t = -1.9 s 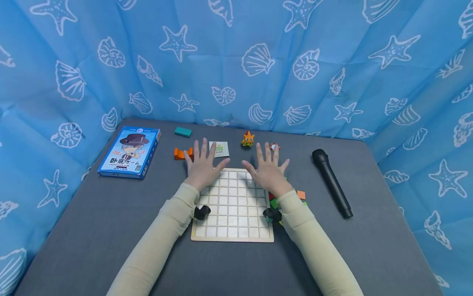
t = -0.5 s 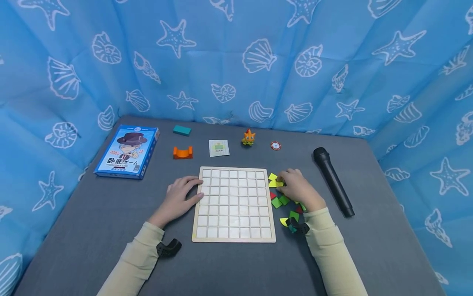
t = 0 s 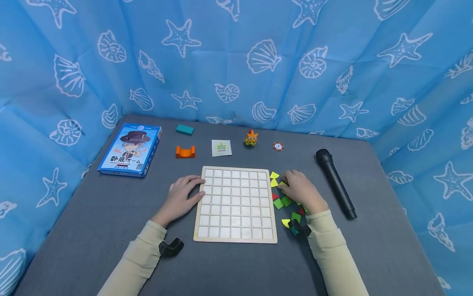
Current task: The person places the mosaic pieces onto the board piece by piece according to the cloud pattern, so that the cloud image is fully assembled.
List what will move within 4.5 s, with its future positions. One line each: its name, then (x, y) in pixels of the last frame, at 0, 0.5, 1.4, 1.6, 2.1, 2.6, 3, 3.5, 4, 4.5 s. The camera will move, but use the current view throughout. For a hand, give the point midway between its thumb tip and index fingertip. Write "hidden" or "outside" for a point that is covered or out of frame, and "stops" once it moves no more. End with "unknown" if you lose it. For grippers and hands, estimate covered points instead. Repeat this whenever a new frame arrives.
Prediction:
yellow quarter-circle mosaic piece: (282, 183) (282, 183) (246, 182) (236, 181) (230, 179) (229, 182) stops
right hand: (286, 186) (283, 184) (249, 184) (239, 184) (233, 183) (231, 181) (232, 182) (230, 183) (231, 184) (256, 173)

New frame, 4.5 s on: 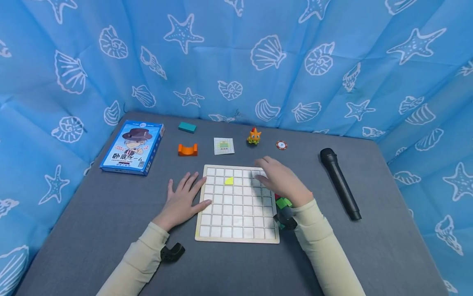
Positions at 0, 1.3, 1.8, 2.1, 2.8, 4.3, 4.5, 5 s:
orange square mosaic piece: hidden (307, 191) (307, 188) (302, 184) (262, 184) (237, 181) stops
right hand: (259, 172) (308, 192) (311, 188) (306, 186) (265, 186) (241, 184) stops

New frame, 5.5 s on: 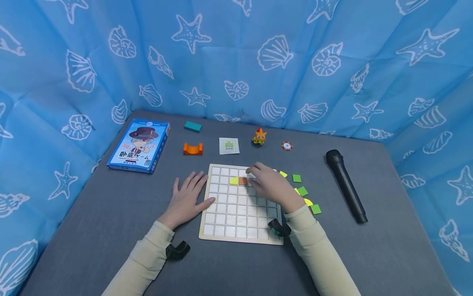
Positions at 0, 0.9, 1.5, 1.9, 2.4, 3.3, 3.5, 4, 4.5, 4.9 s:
yellow quarter-circle mosaic piece: (283, 173) (281, 175) (282, 175) (287, 175) (288, 175) (268, 176) (261, 180) (252, 182) stops
right hand: (252, 179) (285, 175) (286, 176) (290, 177) (290, 176) (272, 178) (263, 181) (254, 184) stops

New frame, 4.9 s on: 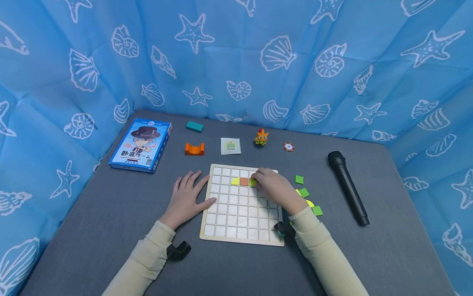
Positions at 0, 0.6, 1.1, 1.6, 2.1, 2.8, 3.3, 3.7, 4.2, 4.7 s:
yellow quarter-circle mosaic piece: (296, 193) (296, 193) (296, 193) (296, 193) (295, 191) (293, 187) (289, 186) (269, 192) stops
right hand: (257, 183) (257, 183) (262, 183) (301, 187) (298, 192) (297, 189) (292, 188) (273, 195) stops

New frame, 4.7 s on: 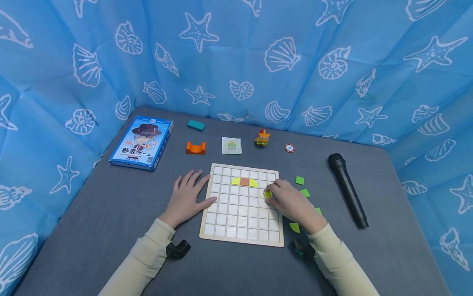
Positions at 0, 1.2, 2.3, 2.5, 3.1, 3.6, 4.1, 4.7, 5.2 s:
right hand: (271, 197) (267, 195) (280, 188) (287, 186) (286, 188) (291, 189) stops

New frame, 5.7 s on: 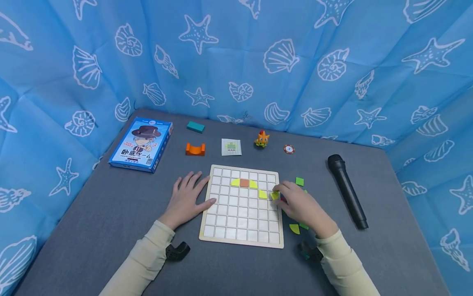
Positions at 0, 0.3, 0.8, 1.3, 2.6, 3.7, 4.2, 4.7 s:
yellow quarter-circle mosaic piece: (275, 196) (267, 201) (264, 203) stops
right hand: (278, 198) (271, 205) (267, 206) (270, 207) (266, 199) (284, 197) (311, 201) (308, 205)

